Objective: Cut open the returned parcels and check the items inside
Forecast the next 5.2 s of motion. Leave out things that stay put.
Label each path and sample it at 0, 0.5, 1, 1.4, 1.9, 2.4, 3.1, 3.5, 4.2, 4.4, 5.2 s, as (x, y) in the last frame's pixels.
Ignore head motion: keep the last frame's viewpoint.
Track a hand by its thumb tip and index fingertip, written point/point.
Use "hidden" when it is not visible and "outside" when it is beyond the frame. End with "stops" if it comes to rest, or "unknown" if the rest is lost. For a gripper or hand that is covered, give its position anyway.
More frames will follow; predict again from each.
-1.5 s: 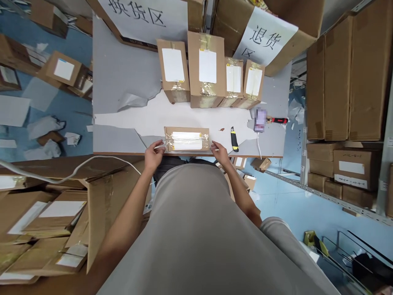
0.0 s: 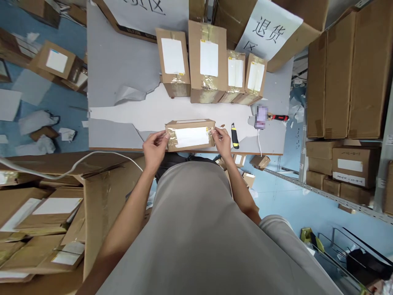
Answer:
small cardboard parcel with white labels: (190, 135) (189, 136) (190, 135) (190, 134) (190, 134) (190, 134) (191, 134) (183, 132) (188, 123) (183, 129) (177, 127)
yellow and black utility knife: (235, 136) (234, 132) (227, 125) (180, 133) (176, 132) (184, 133) (215, 132) (225, 129) (217, 125) (213, 129) hidden
left hand: (168, 136)/(166, 133) (172, 138)/(169, 134) (172, 140)/(172, 133) (172, 139)/(172, 131) (172, 138)/(172, 131) (172, 138)/(171, 130) (173, 137)/(173, 130) (163, 136)/(162, 130) (167, 133)/(163, 131) (163, 134)/(158, 132) (162, 123)/(157, 126)
right hand: (210, 130)/(210, 127) (231, 135)/(235, 131) (223, 126)/(223, 121) (188, 136)/(178, 130) (190, 132)/(177, 129) (191, 132)/(187, 132) (223, 133)/(215, 132) (219, 131)/(220, 131) (208, 121)/(212, 121) (205, 124)/(209, 125) unknown

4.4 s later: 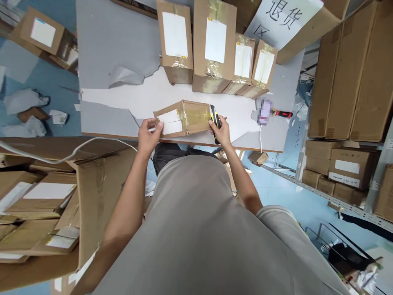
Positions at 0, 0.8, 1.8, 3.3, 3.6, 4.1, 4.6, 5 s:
yellow and black utility knife: (214, 121) hidden (165, 129) (170, 142) (168, 143) (170, 141) (208, 121) (200, 122)
left hand: (161, 123)/(156, 121) (161, 111)/(155, 113) (160, 117)/(157, 116) (162, 118)/(163, 119) (163, 115)/(164, 117) (162, 113)/(162, 114) (192, 118)/(193, 113) (192, 120)/(193, 114)

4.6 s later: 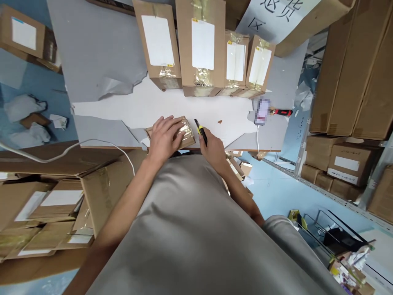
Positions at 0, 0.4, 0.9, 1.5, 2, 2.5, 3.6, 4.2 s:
small cardboard parcel with white labels: (174, 134) (171, 131) (170, 134) (163, 126) (163, 126) (164, 126) (167, 130) (170, 135)
yellow and black utility knife: (201, 132) (193, 133) (191, 134) (181, 131) (185, 123) (185, 123) (191, 138) (197, 134)
left hand: (184, 132)/(186, 125) (185, 132)/(185, 125) (184, 132)/(187, 126) (168, 118)/(177, 118) (175, 118)/(177, 114) (171, 116)/(177, 114) (170, 119)/(179, 116) (161, 124)/(167, 124)
right hand: (201, 136)/(198, 130) (195, 139)/(193, 130) (192, 140)/(192, 131) (184, 139)/(185, 128) (187, 133)/(188, 122) (187, 134)/(186, 119) (196, 146)/(195, 141) (196, 129)/(193, 129)

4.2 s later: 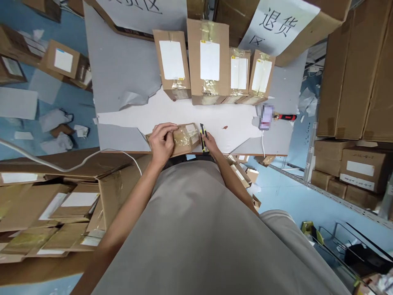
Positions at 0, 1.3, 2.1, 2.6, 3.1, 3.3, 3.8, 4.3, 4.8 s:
small cardboard parcel with white labels: (179, 139) (188, 133) (189, 134) (182, 135) (180, 132) (180, 132) (194, 131) (193, 135) (195, 134)
yellow and black utility knife: (203, 138) (178, 137) (223, 137) (216, 135) (211, 135) (210, 135) (223, 131) (209, 138) (183, 146)
left hand: (172, 129)/(177, 129) (175, 137)/(172, 131) (173, 138)/(172, 132) (163, 137)/(159, 132) (195, 135)/(195, 124) (196, 133)/(200, 123) (185, 137)/(185, 118) (176, 132)/(177, 129) (179, 132)/(179, 129)
right hand: (203, 134)/(200, 134) (188, 140)/(182, 136) (223, 138)/(219, 137) (213, 134)/(211, 134) unknown

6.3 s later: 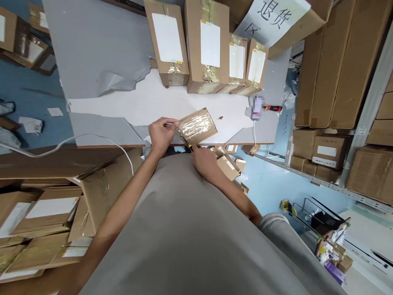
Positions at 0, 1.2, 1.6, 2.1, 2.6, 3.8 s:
small cardboard parcel with white labels: (195, 128) (205, 119) (187, 121) (186, 121) (185, 122) (188, 119)
yellow and black utility knife: (192, 148) hidden (227, 125) stops
left hand: (177, 123)/(178, 122) (186, 116)/(183, 121) (170, 123)/(163, 119) (171, 125)/(165, 125) (174, 125)/(166, 126) (185, 129)/(187, 127)
right hand: (195, 152)/(193, 150) (223, 115)/(221, 109) (209, 118)/(206, 114) (200, 121)/(198, 113) (201, 119)/(192, 114) (207, 117)/(200, 112)

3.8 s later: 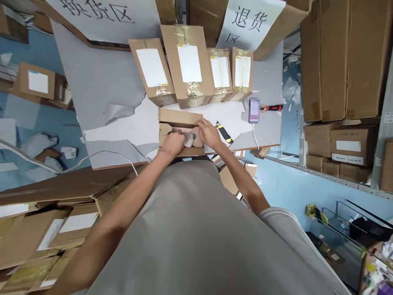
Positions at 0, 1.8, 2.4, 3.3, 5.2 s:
small cardboard parcel with white labels: (182, 134) (176, 138) (176, 138) (176, 138) (202, 168)
flat pink product box: hidden (174, 135) (197, 127) (220, 85) hidden
white packing wrap: (188, 138) (165, 144) (174, 136) (188, 135) (200, 168)
left hand: (181, 143)/(183, 141) (154, 142)/(154, 137) (164, 137)/(165, 133) (214, 91)/(201, 81) unknown
right hand: (200, 129)/(192, 125) (175, 135)/(178, 138) (206, 140)/(213, 145) (235, 100)/(228, 105) (221, 172)/(216, 169)

